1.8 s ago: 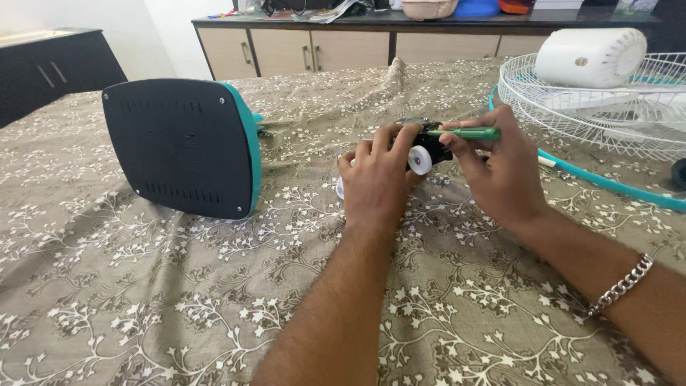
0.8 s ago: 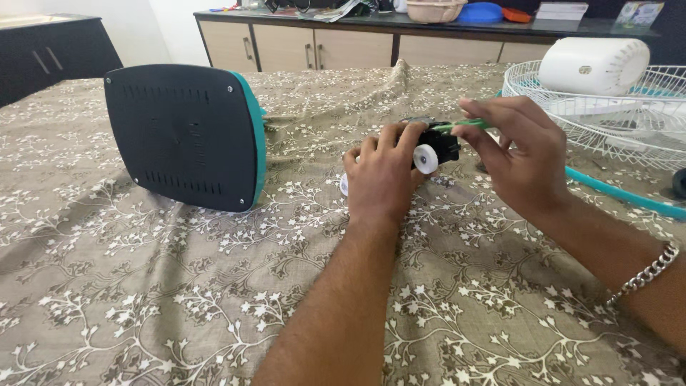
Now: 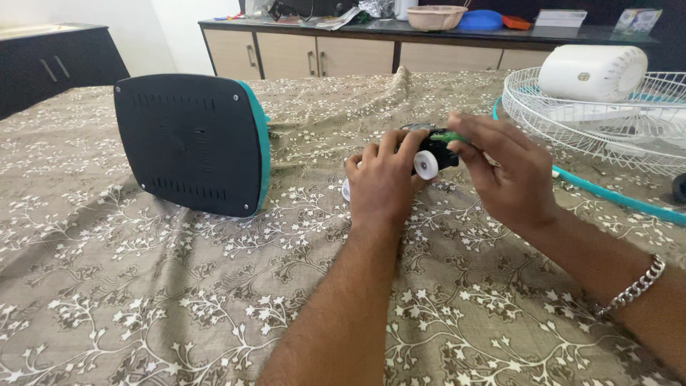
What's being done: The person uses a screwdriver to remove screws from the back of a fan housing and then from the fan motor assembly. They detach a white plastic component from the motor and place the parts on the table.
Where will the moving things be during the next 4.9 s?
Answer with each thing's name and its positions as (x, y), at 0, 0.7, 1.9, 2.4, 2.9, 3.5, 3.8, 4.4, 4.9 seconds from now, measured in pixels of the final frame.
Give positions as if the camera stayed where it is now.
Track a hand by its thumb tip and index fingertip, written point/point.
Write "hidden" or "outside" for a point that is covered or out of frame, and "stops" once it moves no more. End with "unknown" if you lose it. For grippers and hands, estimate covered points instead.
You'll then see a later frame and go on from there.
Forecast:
green screwdriver: (450, 136) (459, 135) (468, 136) stops
right hand: (452, 145)/(452, 120) (456, 147)/(461, 113) (466, 146)/(472, 108) (485, 136)/(477, 109) (471, 146)/(484, 103) (465, 143)/(478, 126) (466, 143)/(478, 126) (466, 141)/(481, 124) (461, 148)/(470, 113)

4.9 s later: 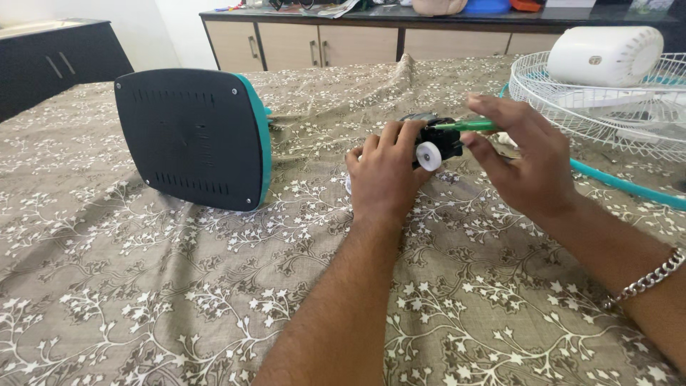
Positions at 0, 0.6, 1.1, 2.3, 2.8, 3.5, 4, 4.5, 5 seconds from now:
green screwdriver: (469, 125) (469, 123) (464, 126) (464, 126) (450, 127) (454, 122) (440, 131) (500, 109) hidden
left hand: (434, 172)/(419, 124) (431, 174)/(418, 124) (430, 173)/(418, 125) (432, 171)/(418, 125) (430, 172)/(420, 125) (430, 171)/(419, 125) (427, 170)/(417, 117) (442, 189)/(437, 128) (440, 170)/(442, 133)
right hand: (463, 139)/(473, 103) (479, 136)/(482, 91) (472, 136)/(468, 96) (464, 136)/(462, 104) (457, 137)/(454, 114) (453, 133)/(449, 125) (457, 140)/(449, 134) (518, 86)/(529, 74) (532, 145)/(534, 135)

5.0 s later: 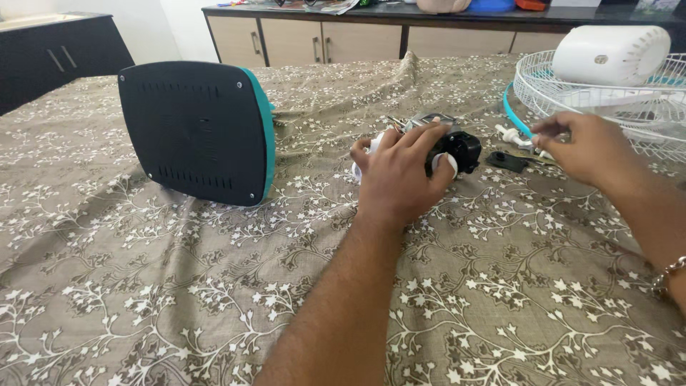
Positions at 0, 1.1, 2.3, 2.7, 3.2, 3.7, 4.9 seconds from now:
fan motor assembly with white gear: (437, 149) (447, 144) (449, 139) (449, 134) (454, 134) (457, 138) (465, 132)
flat metal link strip: hidden (538, 116) (462, 163) (477, 157) (484, 154) (476, 144) (454, 173)
left hand: (443, 167)/(446, 129) (433, 152)/(417, 134) (440, 175)/(446, 145) (455, 171)/(458, 150) (476, 155)/(467, 140) (470, 156)/(469, 142) (463, 164)/(453, 128)
right hand: (535, 143)/(538, 133) (536, 129)/(551, 129) (486, 157)/(497, 155) (486, 147)/(493, 147) (489, 156)/(502, 143) (484, 153)/(480, 151) (485, 133)/(479, 121)

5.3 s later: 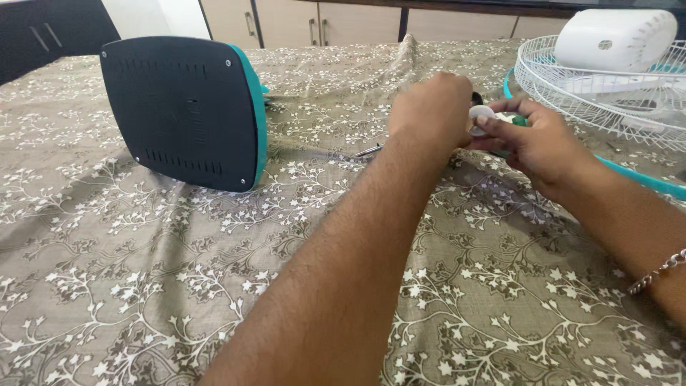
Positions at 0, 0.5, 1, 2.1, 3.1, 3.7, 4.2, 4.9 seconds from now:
green screwdriver: (520, 122) (527, 123) (536, 146) (547, 145) hidden hidden hidden hidden
fan motor assembly with white gear: (466, 118) (462, 117) (456, 121) (447, 121) (448, 122) (445, 123) (449, 123) (455, 131)
flat metal link strip: (450, 158) (451, 155) hidden (453, 143) (451, 146) (466, 137) (465, 133) (467, 139)
left hand: (462, 138)/(456, 105) (458, 141)/(457, 122) (477, 132)/(466, 118) (472, 129)/(470, 83) (471, 131)/(466, 85) (474, 101)/(466, 87) (466, 108)/(471, 82) (473, 126)/(490, 114)
right hand: (484, 117)/(484, 110) (492, 114)/(486, 102) (500, 116)/(496, 105) (553, 91)/(535, 107) (464, 145)/(482, 133) (476, 131)/(485, 112) (475, 134)/(487, 118) (482, 135)/(479, 122)

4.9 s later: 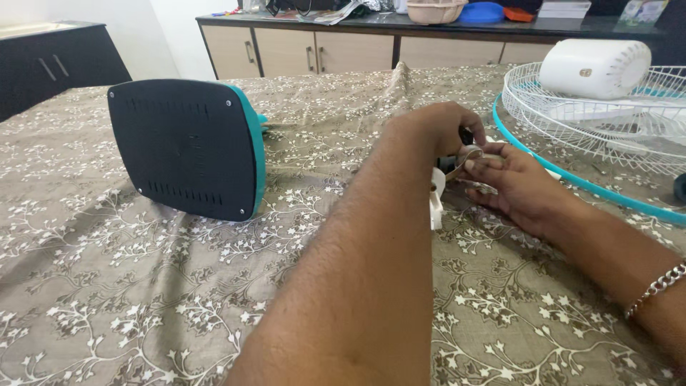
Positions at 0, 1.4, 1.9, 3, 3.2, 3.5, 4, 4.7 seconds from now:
fan motor assembly with white gear: (448, 159) (437, 152) (437, 153) (442, 154) (444, 156) (443, 155) (435, 149) (435, 150)
flat metal link strip: (459, 167) (443, 163) (444, 166) (447, 167) (447, 169) (448, 170) (447, 166) (448, 164)
left hand: (464, 155)/(480, 143) (467, 146)/(467, 125) (464, 149)/(470, 124) (473, 154)/(472, 131) (477, 158)/(475, 137) (475, 153)/(475, 134) (469, 138)/(466, 126) (470, 141)/(467, 128)
right hand: (473, 163)/(470, 150) (464, 153)/(474, 142) (461, 152)/(465, 141) (482, 151)/(476, 153) (523, 151)/(518, 153) (541, 181)/(546, 185) (544, 176)/(531, 169) (536, 176)/(539, 175)

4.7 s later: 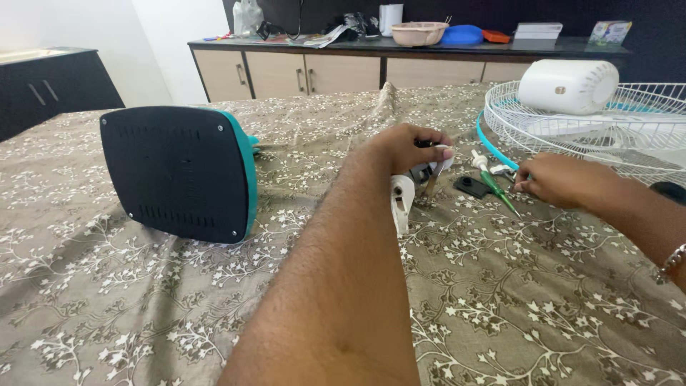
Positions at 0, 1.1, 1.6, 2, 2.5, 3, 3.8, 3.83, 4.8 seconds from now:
fan motor assembly with white gear: (420, 167) (423, 168) (419, 170) (421, 172) (425, 174) (425, 175) (431, 179) (431, 178) (417, 168)
flat metal link strip: (433, 180) (433, 177) (432, 176) (433, 179) (438, 178) (440, 179) (448, 184) (448, 184) (435, 180)
right hand: (518, 189)/(522, 188) (503, 158)/(498, 166) (463, 157)/(457, 154) (465, 149)/(457, 148) (464, 152)/(457, 150) (464, 153)/(458, 151) (465, 157)/(457, 154) (466, 156)/(458, 153) (461, 166)/(455, 164)

